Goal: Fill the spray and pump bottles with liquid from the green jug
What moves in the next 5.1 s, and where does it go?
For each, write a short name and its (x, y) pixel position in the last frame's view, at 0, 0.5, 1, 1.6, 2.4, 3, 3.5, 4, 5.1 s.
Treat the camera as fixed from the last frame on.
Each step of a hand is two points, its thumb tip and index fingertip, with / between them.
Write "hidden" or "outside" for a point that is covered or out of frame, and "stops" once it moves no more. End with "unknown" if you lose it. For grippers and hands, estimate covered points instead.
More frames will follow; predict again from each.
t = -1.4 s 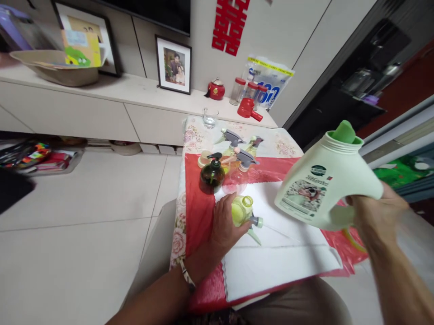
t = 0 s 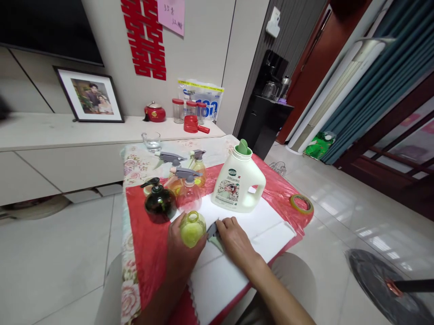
round yellow spray bottle: (193, 229) (208, 231) (210, 232) (211, 232) (205, 236) (202, 233) (202, 237) (203, 237) (206, 237)
grey and green trigger spray head: (214, 231) (277, 198) (235, 186) (225, 218) (216, 223) (214, 224) (209, 225) (210, 223) (210, 221)
left hand: (203, 230)/(184, 214) (214, 240)/(199, 215) (217, 244)/(201, 216) (221, 243)/(204, 216) (202, 244)/(206, 217) (205, 224)/(209, 217) (205, 227)/(208, 218) (205, 228)/(206, 220) (203, 226)/(204, 219)
right hand: (221, 231)/(218, 224) (262, 207)/(266, 190) (221, 192)/(229, 171) (216, 232)/(219, 208) (212, 231)/(211, 214) (213, 228)/(211, 215) (210, 229)/(210, 218) (212, 229)/(212, 219) (212, 229)/(212, 222)

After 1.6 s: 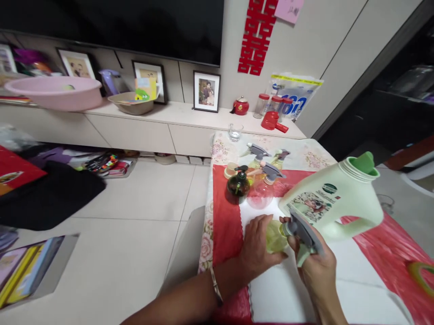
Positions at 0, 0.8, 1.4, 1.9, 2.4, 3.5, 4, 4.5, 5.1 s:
grey and green trigger spray head: (303, 234) (296, 233) (292, 233) (284, 231) (283, 229) stops
left hand: (285, 254)/(273, 217) (272, 243)/(285, 221) (283, 229)/(285, 223) (280, 230)/(283, 223) (279, 231)/(279, 223) (278, 229)/(276, 221) (278, 228)/(276, 222) (277, 227)/(276, 221) (275, 228)/(273, 220)
right hand: (287, 242)/(294, 218) (287, 238)/(287, 221) (289, 236)/(285, 221) (284, 236)/(282, 223) (283, 236)/(283, 226) (282, 236)/(280, 227) stops

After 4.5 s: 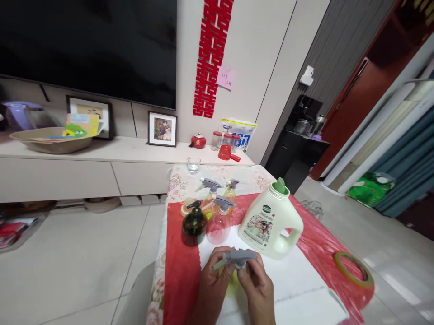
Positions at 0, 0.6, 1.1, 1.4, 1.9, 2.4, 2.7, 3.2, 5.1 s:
round yellow spray bottle: (234, 275) (236, 271) (236, 273) (244, 273) (245, 276) (240, 275) (240, 276) (240, 276) (295, 198)
grey and green trigger spray head: (238, 258) (242, 256) (244, 254) (257, 249) (257, 250) (253, 249) (253, 249) (252, 250) (301, 189)
left hand: (234, 261)/(234, 254) (232, 262)/(232, 253) (224, 263)/(226, 257) (242, 282)/(238, 253) (245, 294)/(238, 254) (245, 293)/(236, 256) stops
right hand: (239, 268)/(237, 257) (239, 267)/(237, 260) (240, 266)/(240, 254) (252, 262)/(250, 256) (252, 264)/(251, 253) (248, 263)/(248, 251) (248, 263)/(248, 250) (248, 263)/(248, 251) (292, 194)/(294, 195)

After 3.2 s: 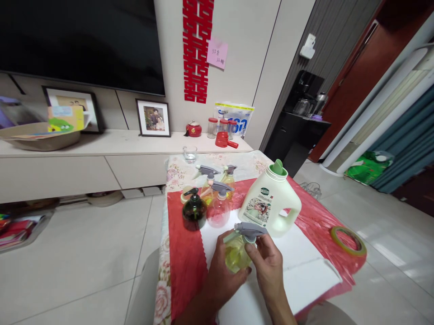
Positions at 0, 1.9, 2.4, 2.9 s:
round yellow spray bottle: (237, 255) (293, 180) stops
grey and green trigger spray head: (249, 231) (299, 171) (293, 168) (293, 168)
right hand: (246, 243)/(246, 232) (291, 177)/(292, 178) (293, 181)/(294, 182) unknown

